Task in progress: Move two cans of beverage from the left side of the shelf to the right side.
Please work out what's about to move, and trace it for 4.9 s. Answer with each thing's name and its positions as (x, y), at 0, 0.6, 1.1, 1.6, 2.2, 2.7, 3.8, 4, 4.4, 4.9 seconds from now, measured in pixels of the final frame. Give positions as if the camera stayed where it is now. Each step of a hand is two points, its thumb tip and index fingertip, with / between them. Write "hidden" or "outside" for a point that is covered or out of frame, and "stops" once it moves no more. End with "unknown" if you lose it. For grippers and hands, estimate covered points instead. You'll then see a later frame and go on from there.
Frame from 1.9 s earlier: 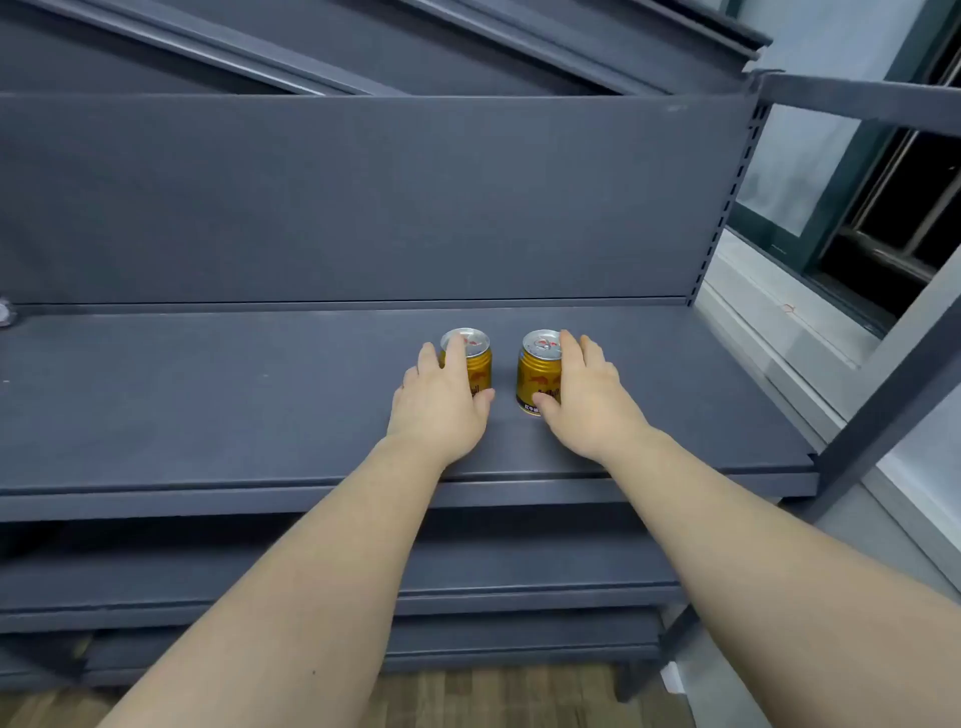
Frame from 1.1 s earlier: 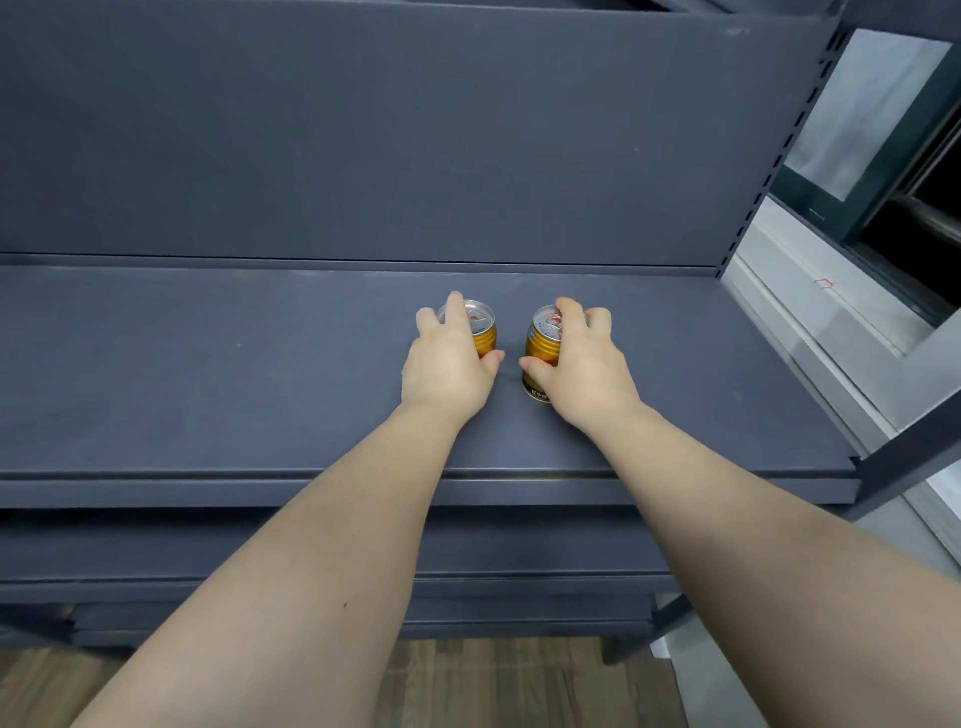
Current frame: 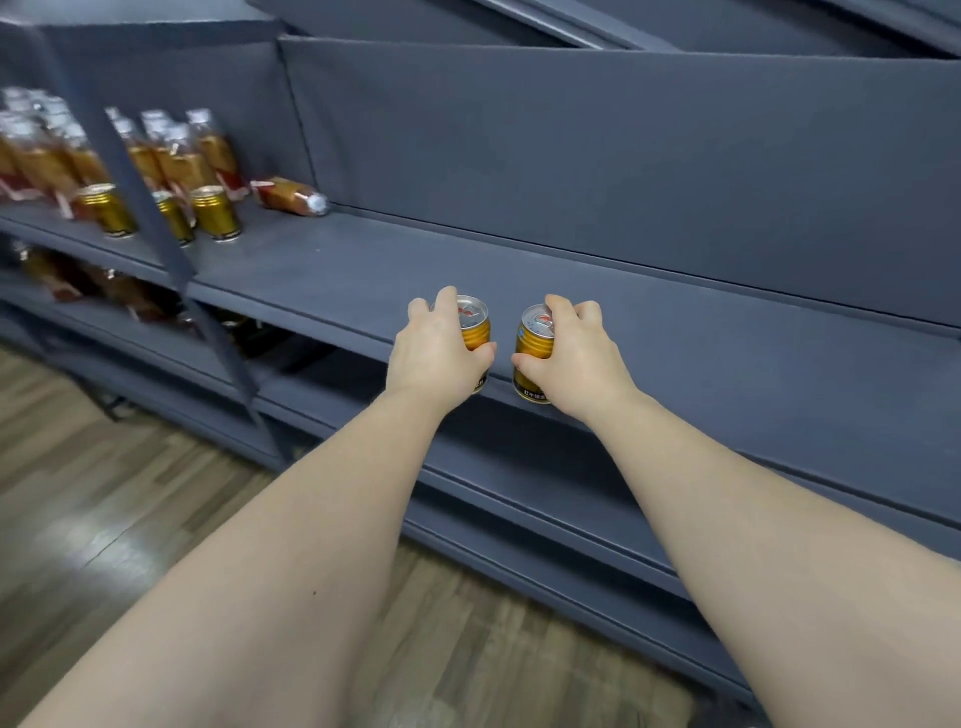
gold beverage can: (473, 332) (207, 386) (35, 412) outside outside outside outside outside outside outside
gold beverage can: (535, 350) (284, 395) (128, 413) (17, 427) outside outside outside outside outside outside
left hand: (493, 338)/(455, 290) (230, 389)/(180, 359) (61, 412)/outside outside outside outside outside outside outside outside
right hand: (513, 351)/(547, 294) (261, 408)/(280, 346) (99, 427)/(118, 364) outside/(4, 380) outside outside outside outside outside outside

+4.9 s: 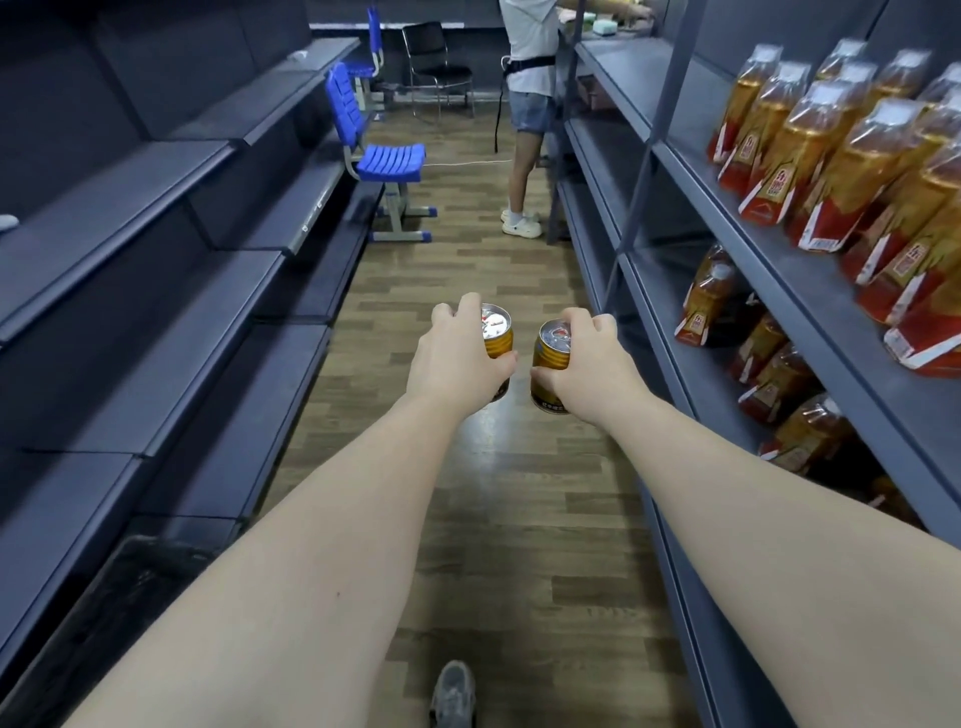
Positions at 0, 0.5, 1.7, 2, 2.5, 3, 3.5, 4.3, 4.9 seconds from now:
gold beverage can: (497, 339) (490, 269) (513, 201) (528, 191) (557, 172) (651, 190) (737, 202) (833, 222) (833, 233)
gold beverage can: (551, 362) (538, 296) (552, 223) (564, 213) (584, 199) (672, 221) (760, 237) (845, 252) (848, 257)
left hand: (514, 347)/(481, 306) (501, 275)/(480, 243) (522, 205)/(506, 180) (540, 194)/(522, 166) (564, 176)/(558, 153) (652, 197)/(658, 171) (742, 207)/(755, 175) (837, 229)/(869, 189) (832, 244)/(866, 205)
right hand: (532, 367)/(560, 319) (521, 299)/(551, 262) (539, 224)/(563, 194) (550, 213)/(575, 185) (575, 198)/(602, 174) (658, 216)/(700, 198) (747, 224)/(812, 210) (824, 241)/(914, 228) (823, 248)/(921, 237)

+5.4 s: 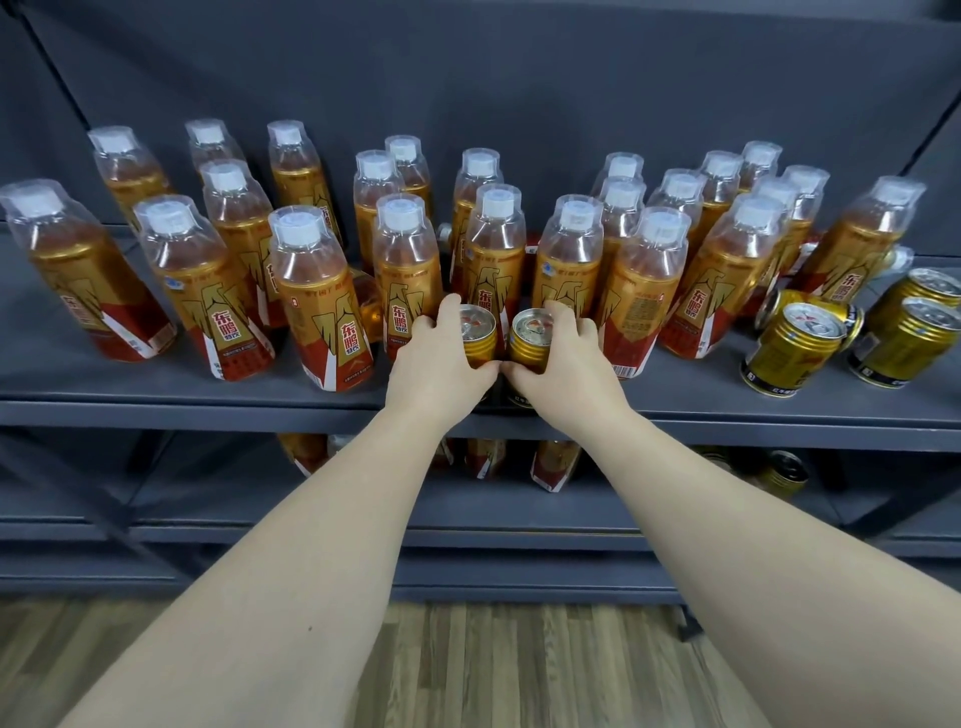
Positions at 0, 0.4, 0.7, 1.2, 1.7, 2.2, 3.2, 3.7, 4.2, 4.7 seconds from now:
gold beverage can: (479, 341) (480, 341) (493, 345) (692, 385) outside outside outside outside outside outside
gold beverage can: (529, 351) (528, 352) (547, 360) (750, 419) outside outside outside outside outside outside
left hand: (501, 356)/(455, 293) (500, 355)/(465, 299) (515, 359)/(478, 298) (716, 407)/(684, 330) outside outside outside outside outside outside
right hand: (505, 357)/(550, 296) (511, 358)/(547, 298) (527, 361)/(565, 301) (728, 415)/(785, 360) outside outside outside outside outside outside

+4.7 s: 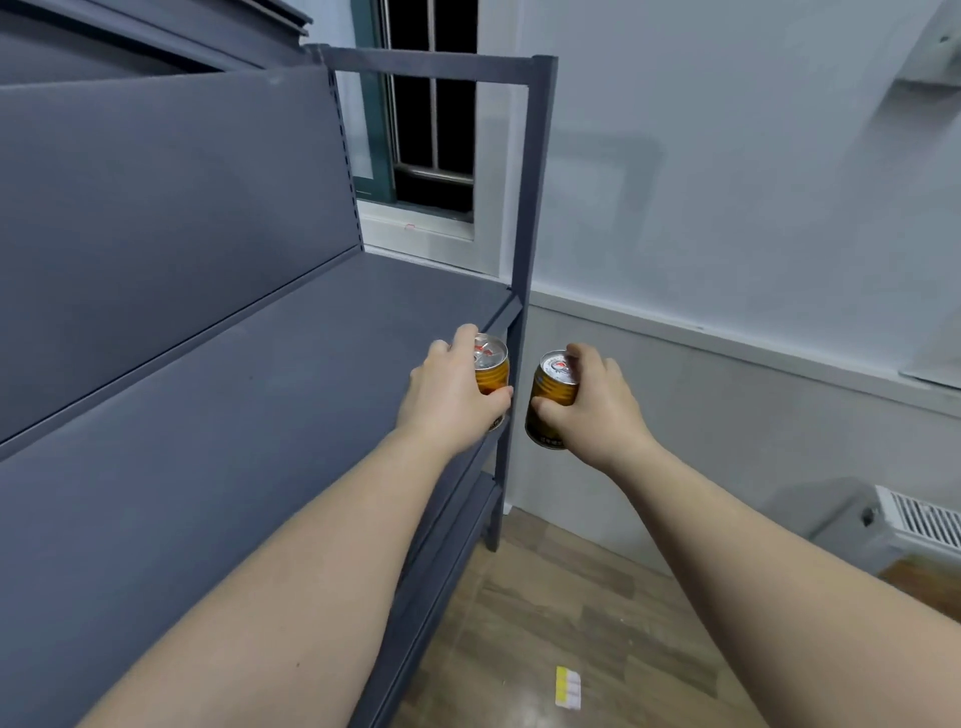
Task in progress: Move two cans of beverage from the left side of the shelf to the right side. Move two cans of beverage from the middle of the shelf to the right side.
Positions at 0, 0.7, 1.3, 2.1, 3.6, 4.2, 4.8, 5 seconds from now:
gold beverage can: (491, 371) (386, 296) (326, 284) (298, 277) stops
gold beverage can: (553, 396) (443, 280) (377, 252) (348, 250) stops
left hand: (511, 386)/(476, 327) (408, 290)/(369, 257) (355, 266)/(307, 247) (329, 261)/(276, 248) (335, 264)/(291, 253) (335, 269)/(286, 261) (320, 303)/(286, 311) (309, 327)/(278, 340)
right hand: (535, 397)/(568, 343) (429, 282)/(445, 237) (367, 257)/(366, 218) (341, 258)/(336, 219) (336, 260)/(337, 228) (355, 262)/(362, 236) (347, 291)/(338, 274) (336, 305)/(324, 283)

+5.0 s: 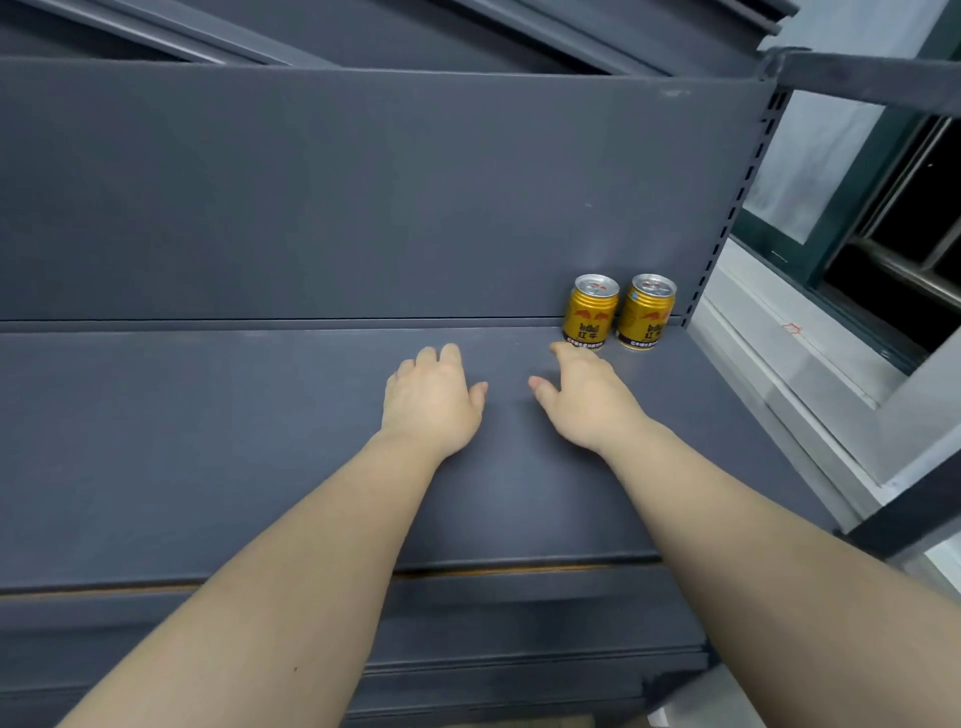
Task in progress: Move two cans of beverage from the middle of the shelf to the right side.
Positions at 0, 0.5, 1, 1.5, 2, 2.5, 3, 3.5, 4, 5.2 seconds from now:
left hand: (479, 380)/(449, 371) (362, 439)/(331, 425) (28, 533)/outside outside outside unknown
right hand: (532, 375)/(554, 342) (406, 437)/(437, 390) (85, 503)/(130, 437) outside outside outside outside outside outside outside

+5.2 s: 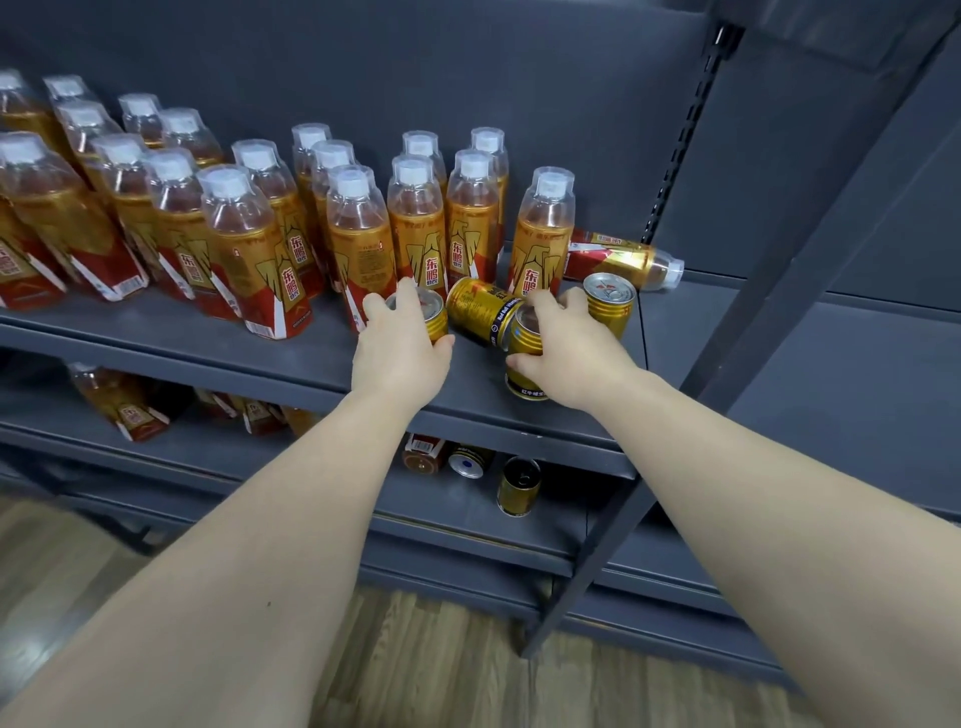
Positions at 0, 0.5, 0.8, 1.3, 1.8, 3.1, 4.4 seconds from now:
gold beverage can: (428, 320) (449, 365) (485, 419) (628, 550) outside outside outside
gold beverage can: (527, 351) (531, 403) (560, 463) (707, 595) outside outside outside
left hand: (450, 332)/(407, 278) (473, 380)/(427, 323) (510, 436)/(461, 375) (661, 572)/(606, 489) outside outside outside
right hand: (510, 356)/(530, 291) (504, 407)/(528, 334) (533, 470)/(554, 387) (681, 604)/(704, 505) outside outside outside

